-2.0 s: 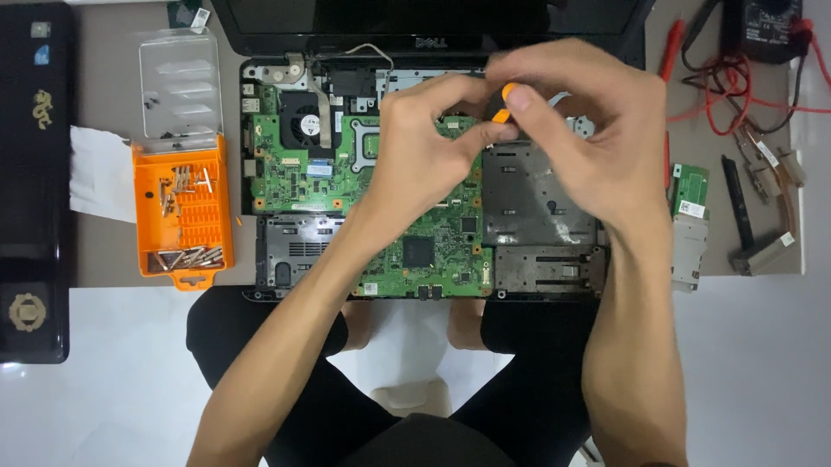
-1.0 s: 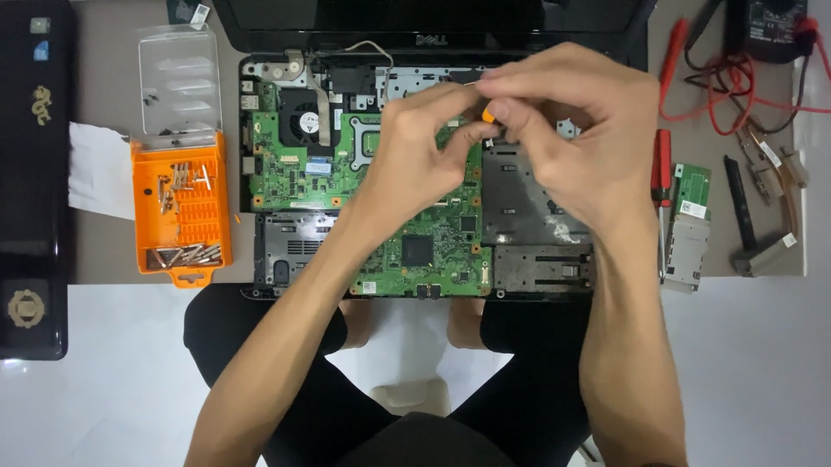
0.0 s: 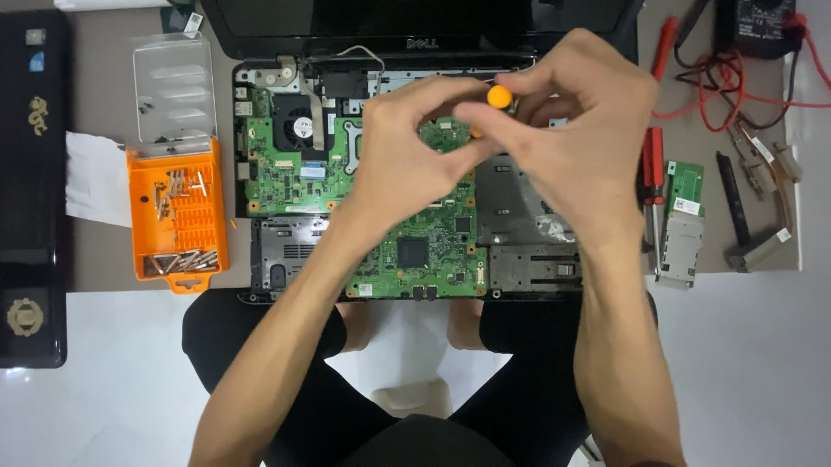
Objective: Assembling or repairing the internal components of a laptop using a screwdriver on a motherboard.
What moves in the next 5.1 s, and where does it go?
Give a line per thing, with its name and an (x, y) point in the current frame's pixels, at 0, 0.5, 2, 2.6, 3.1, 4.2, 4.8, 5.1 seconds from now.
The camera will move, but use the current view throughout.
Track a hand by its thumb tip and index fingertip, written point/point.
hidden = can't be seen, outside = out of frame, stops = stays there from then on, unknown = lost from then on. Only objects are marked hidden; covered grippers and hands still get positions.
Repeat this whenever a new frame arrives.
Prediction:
orange and black screwdriver: (491, 108) (478, 111) (442, 118) (427, 101) (450, 96) (488, 77) (513, 90) (505, 90)
left hand: (494, 137)/(495, 89) (481, 126)/(499, 107) (434, 137)/(444, 145) (425, 139)/(431, 131) (452, 125)/(457, 136) (480, 120)/(481, 129) (436, 84)/(456, 70) (457, 97)/(472, 81)
right hand: (453, 102)/(496, 93) (474, 90)/(471, 80) (429, 112)/(432, 107) (395, 92)/(425, 107) (435, 59)/(433, 51) (471, 56)/(476, 59) (540, 40)/(524, 63) (519, 51)/(509, 64)

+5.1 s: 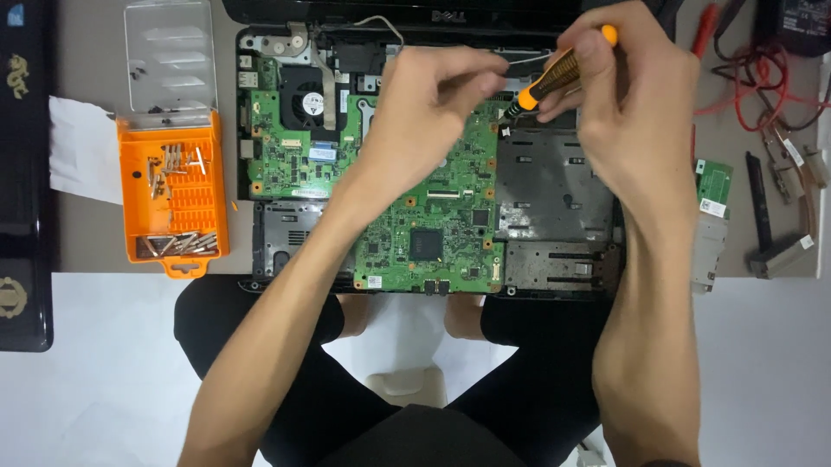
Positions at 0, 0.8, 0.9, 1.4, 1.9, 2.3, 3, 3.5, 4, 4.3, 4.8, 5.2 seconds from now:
orange and black screwdriver: (558, 74) (574, 85) (571, 87) (575, 80) (586, 81) (549, 87) (548, 71) (542, 73) (532, 83) (545, 89) (532, 85) (523, 77)
left hand: (497, 79)/(513, 62) (556, 100)/(538, 116) (554, 100)/(535, 118) (548, 99)/(565, 90) (569, 110)/(551, 115) (538, 96)/(525, 112) (542, 95)/(550, 103) (538, 94)/(544, 104) (522, 97)/(518, 111) (550, 125)/(548, 84) (519, 95)/(527, 109) (528, 105)/(536, 90)
right hand: (584, 29)/(563, 44) (574, 36)/(590, 70) (575, 44)/(578, 46) (588, 34)/(604, 111) (548, 41)/(634, 124) (563, 56)/(554, 41) (520, 74)/(542, 54) (518, 73)/(536, 51) (551, 60)/(533, 31) (517, 47)/(563, 80) (533, 57)/(537, 42) (503, 57)/(545, 82)

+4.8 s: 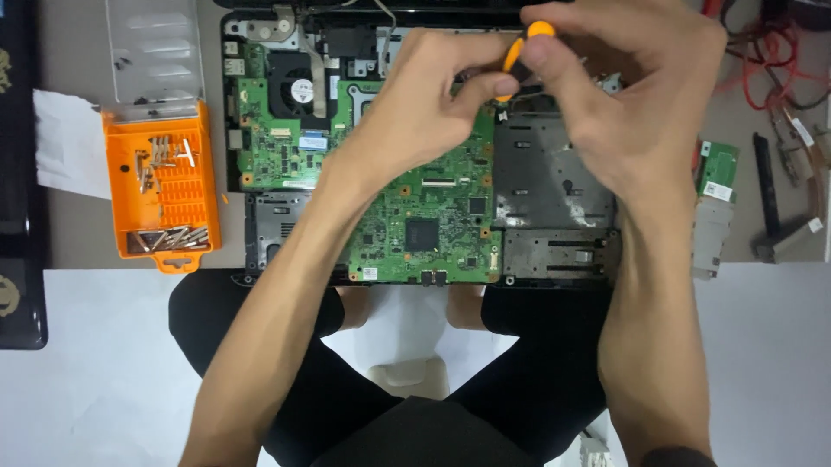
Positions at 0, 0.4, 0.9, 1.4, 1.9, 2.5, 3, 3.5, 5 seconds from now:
orange and black screwdriver: (522, 61) (513, 53) (528, 63) (534, 45) (522, 65) (513, 73) (531, 64) (541, 68) (516, 96)
left hand: (509, 73)/(518, 88) (519, 84)/(527, 67) (523, 106)/(540, 59) (513, 83)/(513, 93) (531, 107)/(525, 92) (493, 100)/(532, 84) (520, 96)/(527, 73) (514, 99)/(535, 73) (501, 108)/(482, 127)
right hand: (522, 30)/(526, 14) (491, 32)/(536, 58) (483, 50)/(513, 37) (504, 24)/(561, 39) (503, 20)/(517, 43) (522, 38)/(504, 25) (488, 20)/(566, 83) (492, 45)/(546, 61) (527, 62)/(528, 40)

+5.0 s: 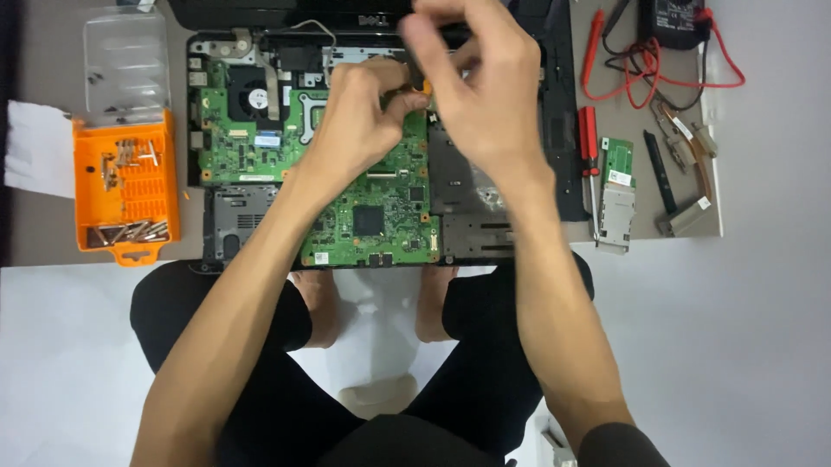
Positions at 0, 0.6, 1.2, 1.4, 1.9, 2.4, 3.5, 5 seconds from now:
orange and black screwdriver: (422, 75) (435, 54) (437, 63) (440, 58) (433, 60) (450, 74) (433, 62) (447, 54)
left hand: (422, 96)/(407, 110) (450, 98)/(436, 104) (430, 87)/(416, 101) (427, 87)/(432, 83) (442, 84)/(453, 60) (440, 107)/(442, 90) (416, 119)/(415, 111) (428, 71)/(442, 60)
right hand: (410, 35)/(414, 24) (416, 44)/(434, 35) (436, 27)/(424, 18) (420, 37)/(440, 34) (439, 23)/(424, 18) (430, 22)/(485, 55) (405, 35)/(446, 24) (431, 44)/(467, 63)

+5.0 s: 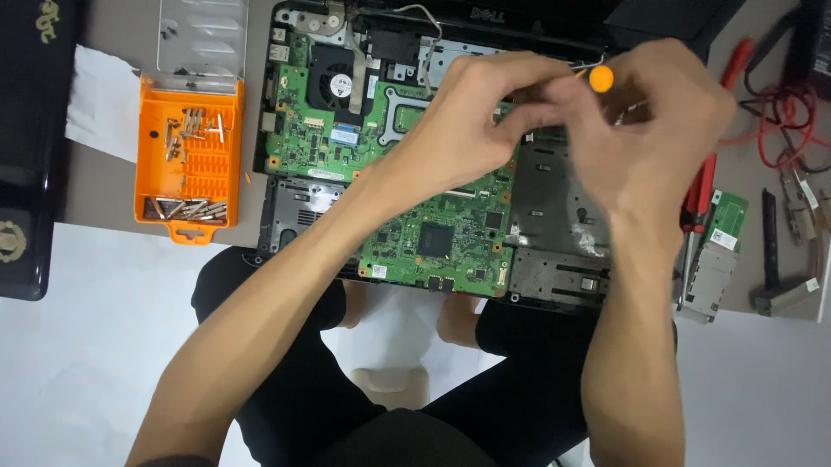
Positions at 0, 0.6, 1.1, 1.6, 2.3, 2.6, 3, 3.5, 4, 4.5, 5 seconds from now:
orange and black screwdriver: (582, 88) (570, 101) (569, 87) (602, 91) (600, 94) (597, 95) (605, 114) (596, 136) (591, 165) (589, 170) (661, 133)
left hand: (555, 107)/(578, 98) (529, 117)/(580, 90) (561, 115)/(572, 106) (505, 66)/(530, 66) (501, 73)/(514, 71) (502, 75)/(516, 73) (506, 81)/(518, 81) (506, 83)/(517, 88) (510, 82)/(519, 86) (505, 88)/(524, 85) (518, 128)/(504, 136)
right hand: (560, 70)/(600, 101) (555, 67)/(599, 76) (595, 54)/(618, 100) (596, 69)/(609, 63) (598, 69)/(611, 68) (597, 70)/(610, 68) (602, 100)/(606, 98) (587, 126)/(585, 126) (586, 153)/(577, 155) (577, 159)/(575, 149) (659, 109)/(651, 108)

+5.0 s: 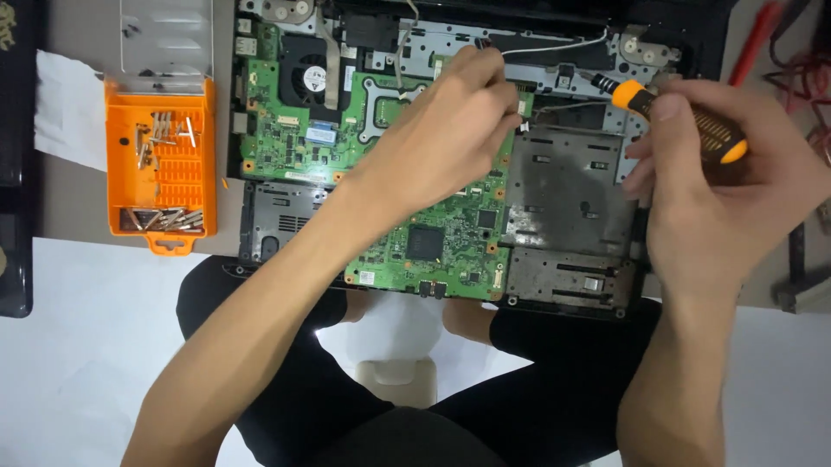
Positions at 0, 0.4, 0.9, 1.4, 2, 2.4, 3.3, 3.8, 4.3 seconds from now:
orange and black screwdriver: (673, 119) (680, 118) (724, 123) (662, 156) (639, 167) (630, 170) (597, 236) (578, 209) (561, 198)
left hand: (510, 117)/(496, 126) (478, 151)/(504, 105) (515, 120)/(528, 103) (552, 141)/(561, 123) (541, 151)/(550, 133) (542, 159)/(553, 146) (536, 184)/(536, 203) (500, 157)/(515, 172) (481, 154)/(496, 162)
right hand: (671, 92)/(662, 90) (696, 96)/(674, 89) (769, 126)/(728, 106) (718, 150)/(658, 134) (719, 132)/(614, 146) (700, 113)/(601, 163) (594, 201)/(554, 220) (590, 160)/(569, 191) (592, 158)/(564, 143)

